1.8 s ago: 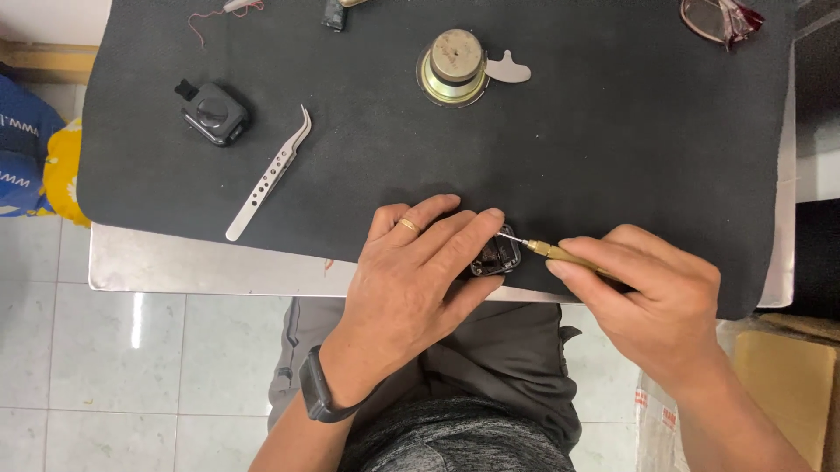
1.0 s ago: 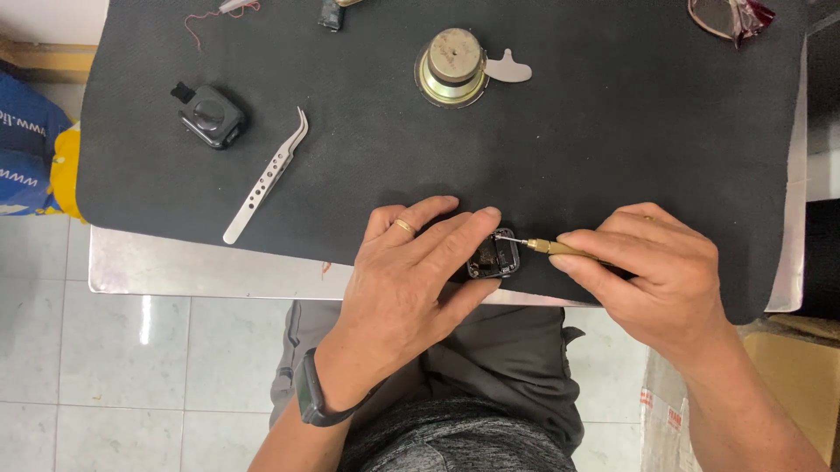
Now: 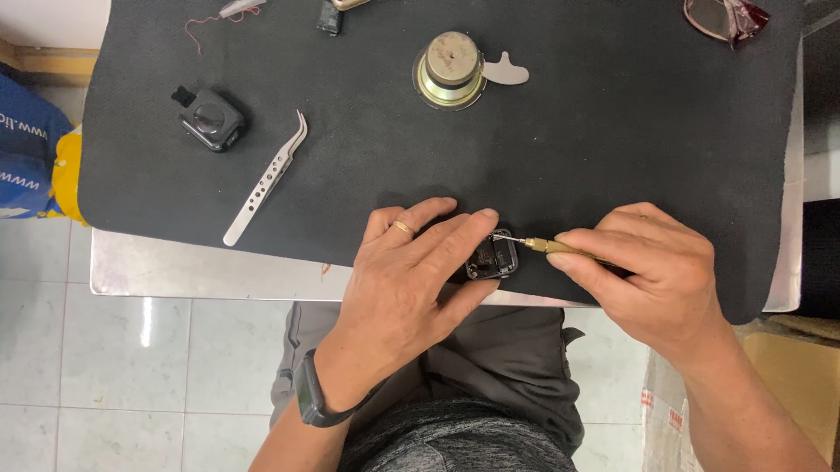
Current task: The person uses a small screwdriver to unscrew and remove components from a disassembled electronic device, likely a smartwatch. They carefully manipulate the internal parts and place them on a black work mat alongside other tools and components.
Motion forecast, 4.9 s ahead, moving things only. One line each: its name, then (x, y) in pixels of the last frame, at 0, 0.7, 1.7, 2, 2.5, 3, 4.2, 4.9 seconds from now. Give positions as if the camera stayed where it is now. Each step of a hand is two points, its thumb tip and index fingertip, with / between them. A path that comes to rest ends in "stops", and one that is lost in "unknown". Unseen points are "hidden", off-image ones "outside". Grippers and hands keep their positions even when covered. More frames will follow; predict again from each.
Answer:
gold precision screwdriver: (562, 249) (555, 256) (512, 256) (520, 254) (515, 253) (513, 251) (513, 253) (507, 248)
dark gray open smartwatch case: (491, 254) (491, 256) (477, 259) stops
left hand: (494, 273)/(489, 217) (492, 272)/(487, 217) (478, 278)/(477, 219) (479, 280)/(475, 219) stops
right hand: (551, 246)/(562, 245) (552, 249)/(566, 253) (515, 256)/(561, 317) (522, 257)/(556, 280) (513, 253)/(556, 293) (511, 250)/(560, 292) (529, 253)/(536, 267) (524, 254)/(538, 268)

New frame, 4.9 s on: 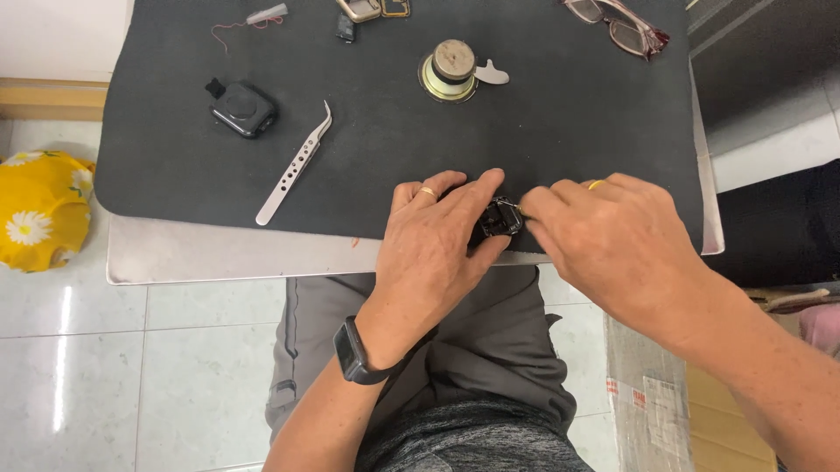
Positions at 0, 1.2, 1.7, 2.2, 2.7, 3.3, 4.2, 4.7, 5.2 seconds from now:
gold precision screwdriver: (521, 210) (524, 209) (529, 208) (586, 128) (602, 92) (589, 105) (519, 165) (521, 160) hidden
dark gray open smartwatch case: (500, 219) (500, 218) (503, 215) (509, 208) (493, 176) (492, 177) (491, 174) (492, 173) (491, 182)
left hand: (499, 234)/(497, 179) (501, 233)/(497, 176) (502, 232)/(499, 177) (505, 229)/(508, 176) (473, 190)/(476, 180) (465, 183)/(483, 187) (481, 187)/(481, 185) (482, 183)/(481, 184) (475, 180)/(477, 182)
right hand: (535, 213)/(550, 222) (538, 209)/(569, 230) (542, 202)/(578, 234) (584, 124)/(575, 120) (585, 91)/(585, 93) (588, 92)/(592, 95) (536, 145)/(544, 162) (533, 140)/(541, 150) (508, 133)/(479, 118)

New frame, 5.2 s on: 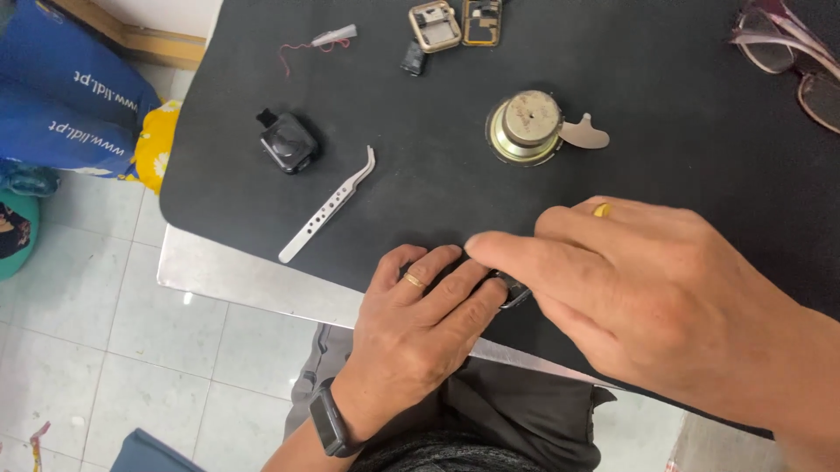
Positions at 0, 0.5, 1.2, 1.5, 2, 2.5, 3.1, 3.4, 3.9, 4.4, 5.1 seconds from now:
gold precision screwdriver: hidden hidden (512, 259) (551, 259) (620, 259) (694, 259) (720, 305) (722, 303) (570, 320) (538, 319) (523, 328)
dark gray open smartwatch case: (512, 290) (505, 285) (507, 279) (508, 277) (499, 278) (537, 287) (527, 284) (472, 272) (432, 281) stops
left hand: (492, 283)/(496, 284) (487, 283)/(496, 283) (489, 284)/(495, 283) (484, 285)/(494, 279) (501, 292)/(491, 271) (487, 285)/(491, 273) (516, 273)/(539, 254) (455, 263)/(478, 236) (418, 272)/(423, 269) (419, 270)/(431, 248) (421, 271)/(428, 256)
right hand: (533, 256)/(489, 240) (545, 237)/(483, 241) (539, 228)/(493, 225) (525, 237)/(498, 222) (502, 247)/(521, 256) (717, 234)/(685, 212) (713, 284)/(730, 256) (710, 279)/(742, 254) (577, 285)/(604, 289) (533, 294)/(547, 293) (521, 302)/(531, 308)

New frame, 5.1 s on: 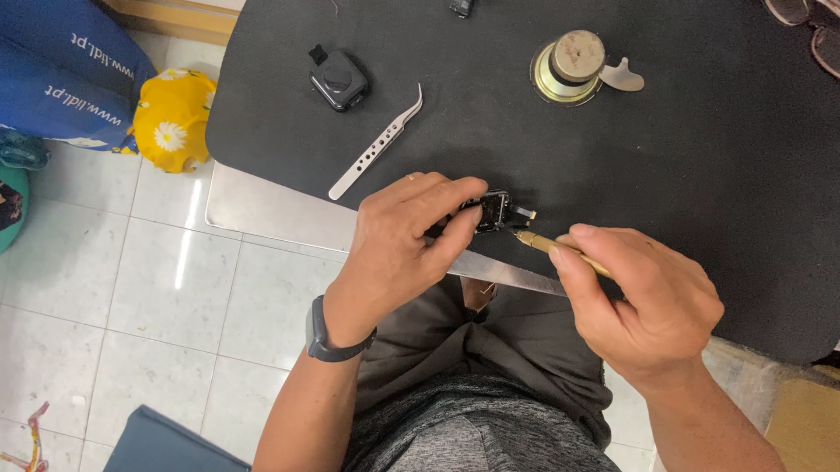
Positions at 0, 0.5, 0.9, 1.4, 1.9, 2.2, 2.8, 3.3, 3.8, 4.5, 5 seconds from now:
gold precision screwdriver: (571, 256) (573, 258) (572, 257) (569, 258) (564, 261) (539, 254) (526, 247) (524, 245) (534, 249) (570, 232) (574, 231)
right hand: (567, 234)/(581, 234) (574, 231)/(586, 240) (575, 234)/(586, 243) (573, 237)/(585, 244) (568, 241)/(581, 251) (550, 249)/(560, 260) (541, 256)/(542, 248) (547, 239)/(541, 241) (539, 239)/(559, 252) (574, 216)/(589, 219) (575, 215)/(591, 216)

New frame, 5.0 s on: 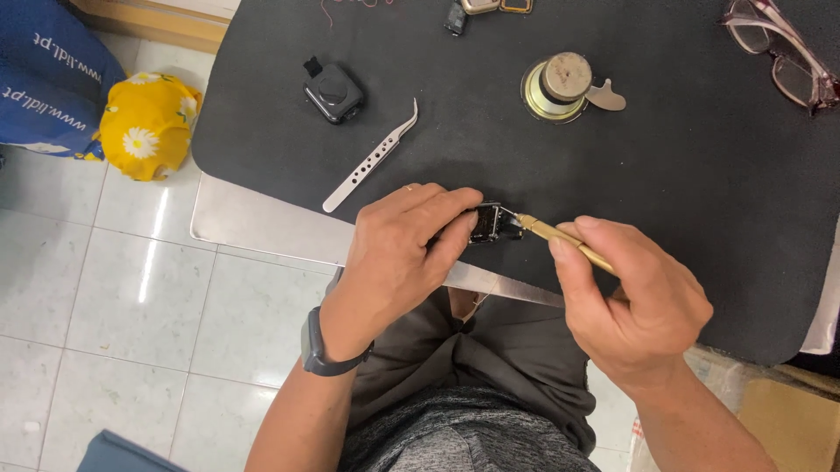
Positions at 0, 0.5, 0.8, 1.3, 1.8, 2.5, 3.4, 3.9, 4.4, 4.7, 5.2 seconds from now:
gold precision screwdriver: (567, 241) (565, 242) (563, 242) (564, 243) (553, 239) (541, 223) (544, 220) (545, 222) (532, 224) (536, 225) (655, 122)
right hand: (567, 226)/(584, 227) (565, 229)/(579, 227) (566, 225)/(574, 228) (567, 224)/(578, 227) (545, 221)/(563, 226) (551, 206)/(543, 209) (536, 196)/(551, 192) (541, 202)/(556, 202) (538, 209)/(549, 208) (541, 209)/(549, 212) (672, 92)/(691, 56)

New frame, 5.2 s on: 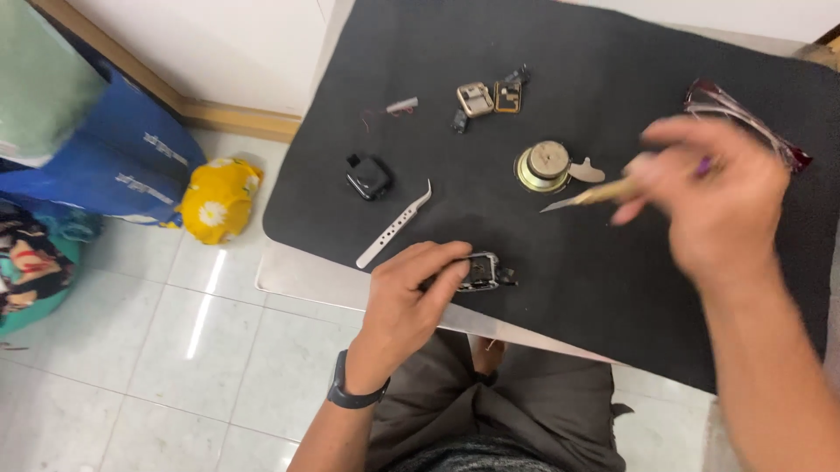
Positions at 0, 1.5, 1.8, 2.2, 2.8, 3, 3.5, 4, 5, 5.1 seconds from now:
gold precision screwdriver: (622, 189) (642, 158) (643, 159) (642, 159) (639, 164) (642, 164) (644, 166) (641, 167) (627, 174) (624, 175)
dark gray open smartwatch case: (475, 271) hidden hidden (403, 140) stops
gold open smartwatch case: (475, 98) (480, 96) (484, 83) (518, 244) (509, 252) (502, 260) (501, 258) (497, 259) (476, 256) (476, 255)
left hand: (462, 263)/(470, 252) (472, 102)/(474, 96) (475, 90)/(460, 104) (506, 274)/(501, 245) (500, 270)/(505, 230) (491, 273)/(510, 237) (490, 273)/(511, 240) (478, 286)/(505, 235) (478, 281)/(482, 234) (480, 268)/(473, 236)
right hand: (631, 166)/(642, 139) (652, 135)/(624, 111) (654, 137)/(626, 112) (649, 139)/(624, 111) (649, 145)/(625, 107) (647, 142)/(628, 109) (652, 142)/(633, 108) (645, 144)/(631, 112) (624, 155)/(615, 124) (620, 158)/(613, 128)

